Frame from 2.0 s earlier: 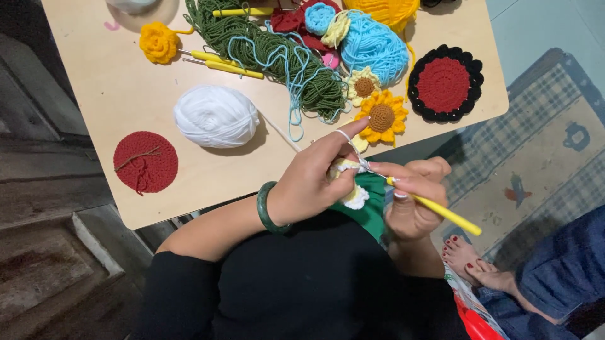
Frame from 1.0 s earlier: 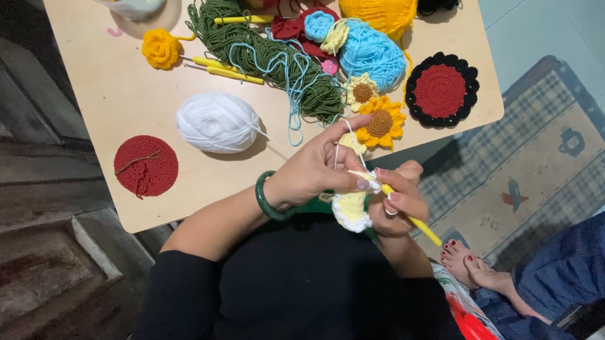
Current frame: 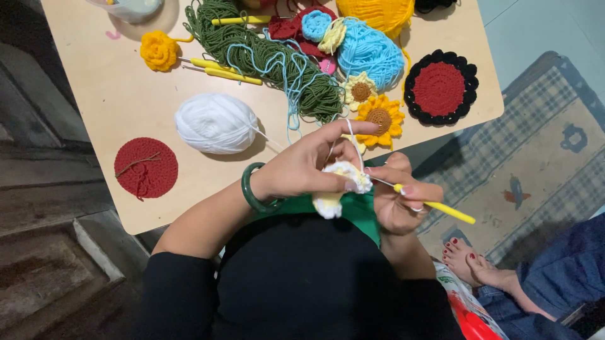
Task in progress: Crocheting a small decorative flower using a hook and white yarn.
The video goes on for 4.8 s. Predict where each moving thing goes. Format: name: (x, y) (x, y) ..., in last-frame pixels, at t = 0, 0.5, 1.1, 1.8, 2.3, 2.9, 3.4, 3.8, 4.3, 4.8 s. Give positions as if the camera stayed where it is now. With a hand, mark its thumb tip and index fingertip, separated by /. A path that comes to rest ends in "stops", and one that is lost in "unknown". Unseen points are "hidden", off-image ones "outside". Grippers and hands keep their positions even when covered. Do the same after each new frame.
yellow-handled crochet hook: (423, 201) (415, 203) (415, 195) (412, 173) (417, 182) (418, 205) (415, 170) (397, 203) (401, 195) (409, 194)
pale yellow crochet flower with white edging: (338, 189) (343, 181) (347, 181) (342, 183) (336, 187) (327, 188) (339, 186) (350, 183) (351, 192) (339, 191)
left hand: (356, 186)/(376, 124) (370, 180)/(365, 115) (371, 174)/(365, 109) (364, 177)/(370, 97) (356, 183)/(375, 107) (341, 187)/(379, 137) (355, 187)/(384, 126) (366, 174)/(373, 112) (372, 181)/(374, 119) (359, 185)/(373, 122)
right hand: (419, 213)/(402, 198) (408, 210)/(400, 195) (413, 200)/(401, 190) (418, 174)/(402, 170) (421, 186)/(403, 184) (404, 214)/(389, 201) (415, 170)/(403, 172) (380, 195)/(381, 193) (394, 194)/(391, 190) (403, 195)/(400, 194)

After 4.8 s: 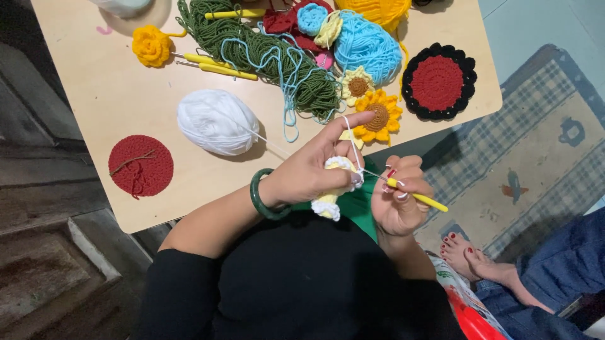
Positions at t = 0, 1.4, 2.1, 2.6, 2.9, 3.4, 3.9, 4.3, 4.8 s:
yellow-handled crochet hook: (406, 190) (404, 189) (388, 184) (399, 175) (400, 170) (398, 177) (397, 171) (407, 167) (419, 184)
pale yellow crochet flower with white edging: (336, 187) (324, 189) (334, 188) (313, 183) (328, 183) (352, 187) (340, 186) (328, 182) (326, 184)
left hand: (357, 181)/(370, 117) (344, 182)/(376, 125) (351, 181)/(373, 117) (331, 169)/(363, 123) (343, 173)/(372, 126) (350, 171)/(366, 121) (357, 174)/(354, 108) (342, 168)/(345, 103) (337, 171)/(346, 112)
right hand: (401, 191)/(398, 190) (401, 191)/(397, 189) (372, 182)/(376, 181) (399, 177)/(392, 175) (400, 170)/(391, 165) (381, 175)/(376, 169) (381, 167)/(375, 163) (395, 168)/(383, 165) (399, 180)/(384, 175)

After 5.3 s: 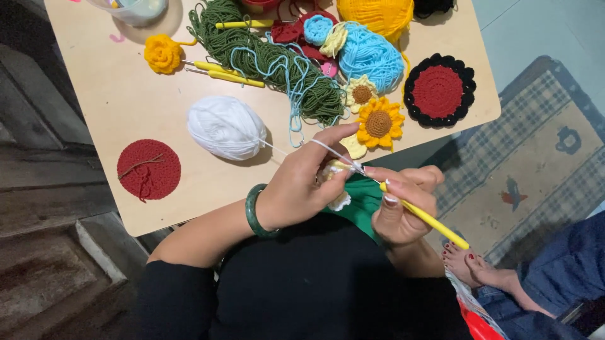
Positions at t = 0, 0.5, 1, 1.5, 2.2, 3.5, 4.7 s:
yellow-handled crochet hook: (414, 210) (396, 224) (386, 216) (386, 211) (419, 198) (416, 179) (409, 171)
pale yellow crochet flower with white edging: (337, 183) (346, 181) (342, 172) (347, 194) (332, 187) (338, 176) (338, 165)
left hand: (346, 170)/(356, 122) (350, 172)/(346, 119) (346, 165)/(341, 113) (361, 190)/(349, 106) (349, 183)/(362, 109) (361, 168)/(366, 114) (353, 159)/(354, 109)
right hand: (387, 198)/(384, 188) (375, 214)/(380, 202) (367, 204)/(369, 193) (367, 202)/(373, 196) (412, 210)/(401, 195) (415, 180)/(406, 171) (411, 174)/(401, 166)

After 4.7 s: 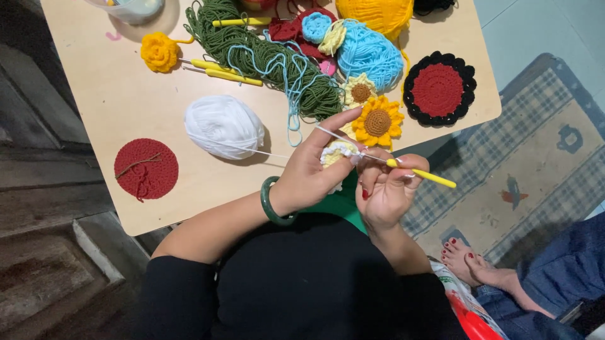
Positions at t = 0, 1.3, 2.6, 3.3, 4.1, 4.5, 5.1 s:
yellow-handled crochet hook: (409, 170) (399, 161) (402, 167) (410, 168) (408, 179) (399, 157) (364, 167)
pale yellow crochet flower with white edging: (337, 164) (344, 167) (337, 170) (336, 173) (352, 184) (356, 182) (326, 205)
left hand: (352, 158)/(354, 108) (366, 163)/(368, 110) (349, 174)/(361, 116) (346, 178)/(373, 123) (362, 191)/(371, 128) (299, 176)/(283, 184) (283, 160)/(296, 120)
right hand: (412, 173)/(401, 164) (407, 160)/(394, 157) (405, 169)/(395, 165) (414, 168)/(397, 170) (402, 184)/(388, 174) (404, 159)/(389, 156) (362, 174)/(347, 174)

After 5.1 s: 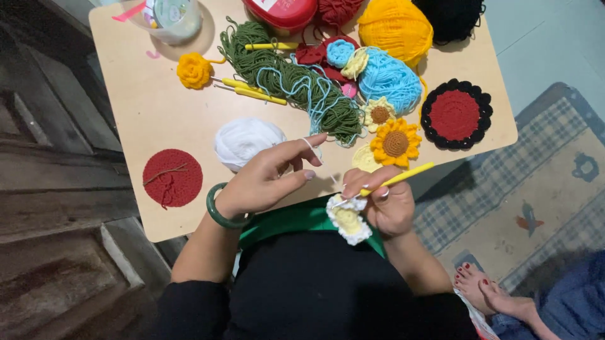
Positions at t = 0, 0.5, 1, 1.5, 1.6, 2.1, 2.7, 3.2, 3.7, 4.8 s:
yellow-handled crochet hook: (386, 183) (403, 142) (459, 69) outside outside (374, 84) (404, 110) (399, 113) (396, 101) (398, 140)
pale yellow crochet flower with white edging: (348, 218) (348, 190) (382, 115) outside outside (313, 125) (343, 122) (338, 131) (349, 150) (347, 155)
ball of white yarn: (249, 144) (249, 144) (276, 139) (259, 107) stops
left hand: (310, 173)/(324, 136) (297, 143)/(300, 98) unknown
right hand: (384, 190)/(369, 189) (397, 153)/(378, 151) unknown

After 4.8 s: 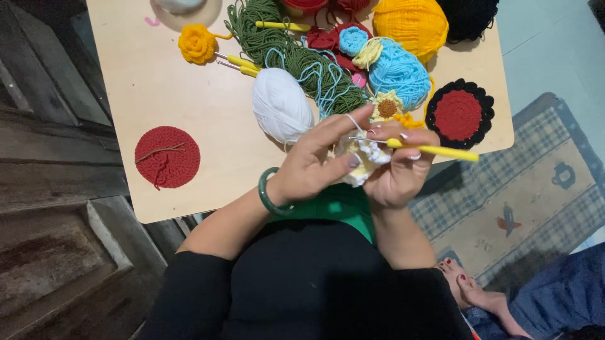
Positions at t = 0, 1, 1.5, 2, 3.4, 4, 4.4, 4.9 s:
yellow-handled crochet hook: (416, 147) (408, 189) (415, 186) (406, 178) (399, 167) (412, 175) (416, 177) (410, 178)
pale yellow crochet flower with white edging: (363, 159) (360, 192) (354, 189) (363, 186) (360, 186) (347, 184) (344, 184) (350, 188)
left hand: (360, 161)/(367, 110) (384, 175)/(386, 119) (381, 173)/(386, 114) (380, 169)/(386, 124) (374, 167)/(371, 103) (365, 166)/(368, 104) (360, 167)/(372, 108) (368, 170)/(382, 115)
right hand: (418, 151)/(403, 141) (382, 190)/(390, 191) (402, 190)/(404, 192) (398, 180)/(396, 177) (397, 167)/(398, 163) (404, 179)/(404, 176) (411, 177)/(406, 175) (400, 178)/(392, 175)

